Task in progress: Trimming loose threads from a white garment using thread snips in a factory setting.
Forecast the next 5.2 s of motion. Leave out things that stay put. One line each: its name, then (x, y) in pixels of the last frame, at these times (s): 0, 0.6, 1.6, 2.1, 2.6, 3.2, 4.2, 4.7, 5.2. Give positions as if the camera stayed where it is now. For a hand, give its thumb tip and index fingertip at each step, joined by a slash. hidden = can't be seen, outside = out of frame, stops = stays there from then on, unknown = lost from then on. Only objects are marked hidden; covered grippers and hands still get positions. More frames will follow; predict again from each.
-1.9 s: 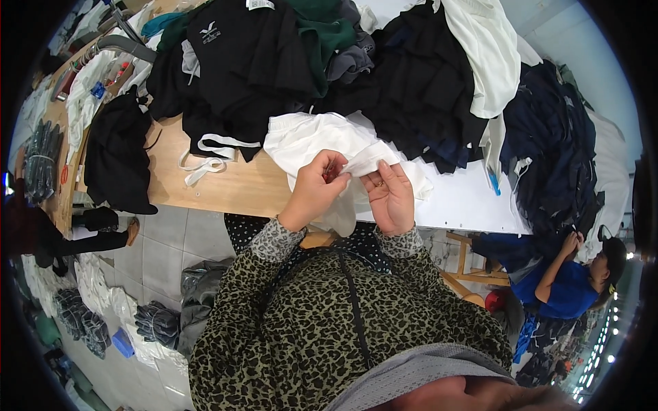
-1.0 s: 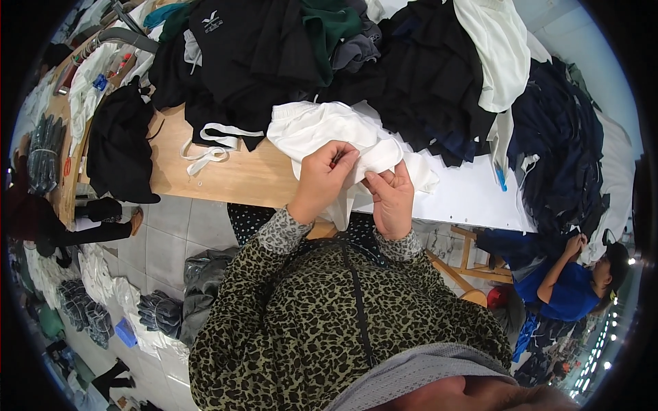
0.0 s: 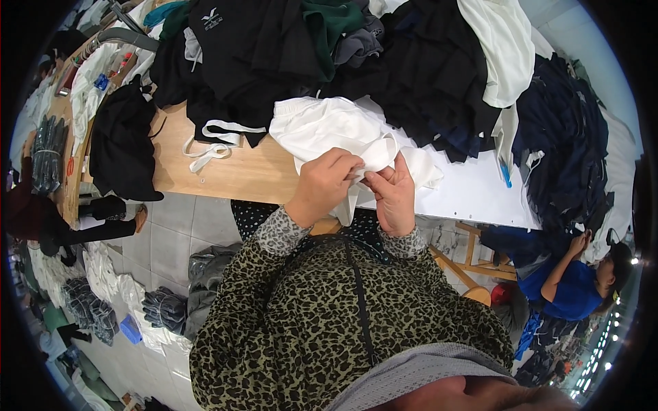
red-handled thread snips: (350, 173) (342, 175) (332, 160) (344, 178) (352, 178) (353, 177) (354, 175) (339, 166) (344, 174)
left hand: (358, 169)/(358, 158) (361, 173)/(358, 166) (350, 161)/(350, 163) (359, 188)/(348, 165) (364, 188)/(349, 169) (364, 186)/(351, 168) (365, 173)/(359, 164) (356, 167)/(356, 170) (361, 171)/(356, 168)
right hand: (371, 172)/(384, 141) (380, 163)/(384, 141) (379, 163)/(374, 151) (377, 168)/(374, 150) stops

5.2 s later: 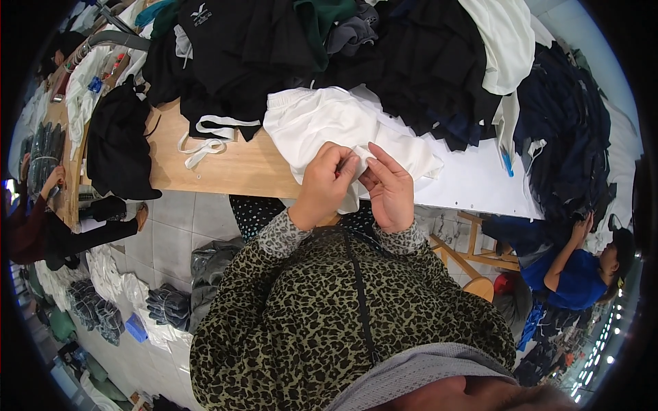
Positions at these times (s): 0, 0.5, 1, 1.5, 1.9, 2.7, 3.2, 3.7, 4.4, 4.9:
left hand: (357, 162)/(352, 159) (351, 160)/(350, 162) (357, 182)/(343, 159) (360, 177)/(346, 159) (360, 176)/(345, 159) (353, 163)/(341, 144) (357, 155)/(352, 152) (354, 169)/(350, 153) (357, 160)/(356, 159) (355, 156)/(357, 163)

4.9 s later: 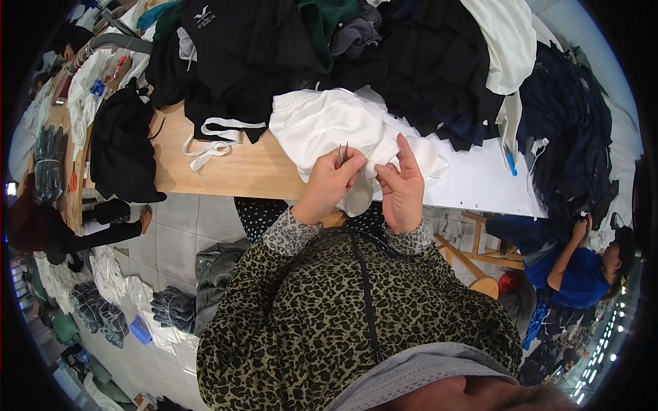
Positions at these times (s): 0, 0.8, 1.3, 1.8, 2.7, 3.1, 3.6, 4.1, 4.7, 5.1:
red-handled thread snips: (341, 157) (338, 164) (345, 159) (349, 172) (332, 151) (335, 152) (329, 149) (332, 157) (360, 160) (349, 158)
left hand: (361, 157)/(363, 163) (356, 158)/(356, 163) (362, 159)/(355, 154) (358, 183)/(349, 160) (357, 155)/(350, 135) (362, 156)/(352, 135) (358, 152)/(348, 133) (352, 158)/(350, 146) (369, 163)/(361, 134) (363, 165)/(354, 140)
right hand: (379, 167)/(397, 135) (379, 167)/(406, 134) (369, 160)/(364, 156) (373, 157)/(367, 156) (371, 168)/(384, 133) (369, 168)/(374, 142) (373, 168)/(366, 154) (382, 167)/(379, 144) stops

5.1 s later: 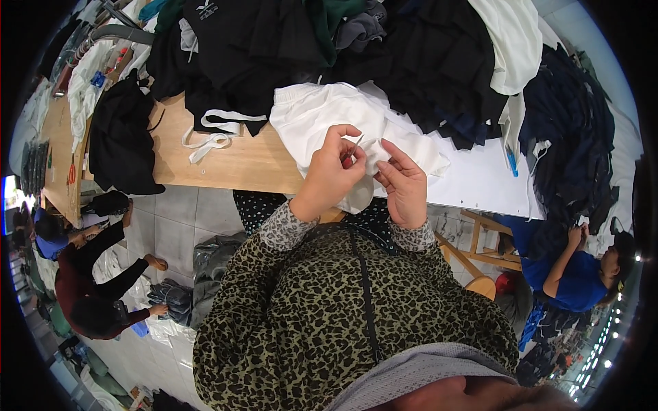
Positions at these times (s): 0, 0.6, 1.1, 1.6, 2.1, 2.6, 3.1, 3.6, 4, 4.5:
red-handled thread snips: (351, 153) (345, 161) (348, 163) (344, 151) (345, 163) (356, 173) (348, 166) (344, 175) (335, 172) (346, 146)
left hand: (364, 160)/(357, 136) (365, 166)/(362, 157) (369, 163)/(365, 149) (364, 159)/(361, 160) (369, 169)/(364, 155) (371, 172)/(369, 159) (369, 161)/(366, 157) (366, 173)/(362, 174) (360, 173)/(357, 174) (366, 139)/(363, 141)
right hand: (381, 164)/(382, 141) (385, 165)/(401, 130) (387, 164)/(407, 133) (385, 165)/(407, 135) (391, 161)/(405, 136) (386, 167)/(414, 134) (386, 166)/(410, 135) (387, 165)/(415, 133) (385, 164)/(410, 132) (378, 168)/(380, 144)

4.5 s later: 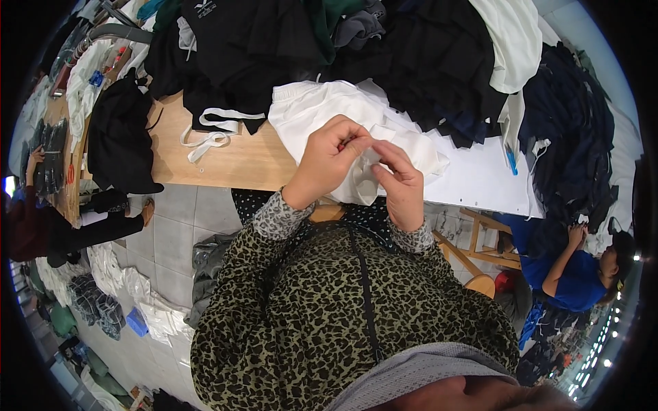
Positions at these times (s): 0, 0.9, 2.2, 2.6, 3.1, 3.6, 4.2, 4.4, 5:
white garment: (355, 119) (347, 128) (355, 133) (349, 126) (348, 119) (347, 137) (347, 133) (349, 133) (346, 128)
red-handled thread snips: (344, 144) (358, 166) (328, 131) (343, 141) (346, 139) (286, 157) (364, 185) (354, 186) (365, 170)
left hand: (365, 137)/(361, 139) (361, 176)/(354, 158) (351, 136)/(349, 123) (371, 151)/(365, 127) (370, 142)/(367, 125) (297, 151)/(296, 139) (378, 185)/(369, 178) (363, 180)/(358, 177) (382, 167)/(382, 161)
right hand: (377, 166)/(379, 142) (384, 156)/(378, 151) (380, 173)/(396, 142) (380, 173)/(397, 144) (391, 158)/(388, 140) (400, 155)/(401, 134) (409, 164)/(430, 137) (413, 163)/(430, 138) (399, 165)/(418, 140)

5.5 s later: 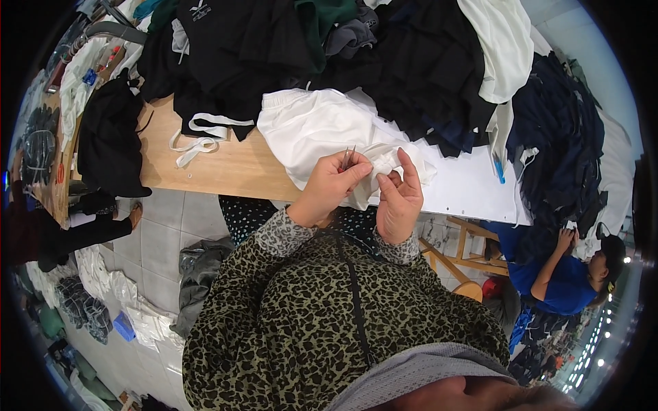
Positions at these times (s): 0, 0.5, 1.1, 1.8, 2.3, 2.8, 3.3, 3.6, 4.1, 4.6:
red-handled thread snips: (345, 162) (355, 177) (352, 180) (352, 180) (352, 178) (359, 174) stops
left hand: (368, 164)/(368, 166) (372, 177)/(373, 167) (368, 182)/(370, 170) (369, 181)/(368, 169) (363, 188)/(358, 155) (367, 184)/(360, 158) (368, 182)/(360, 157) (367, 183)/(361, 161) (367, 183)/(358, 152) (366, 182)/(356, 151)

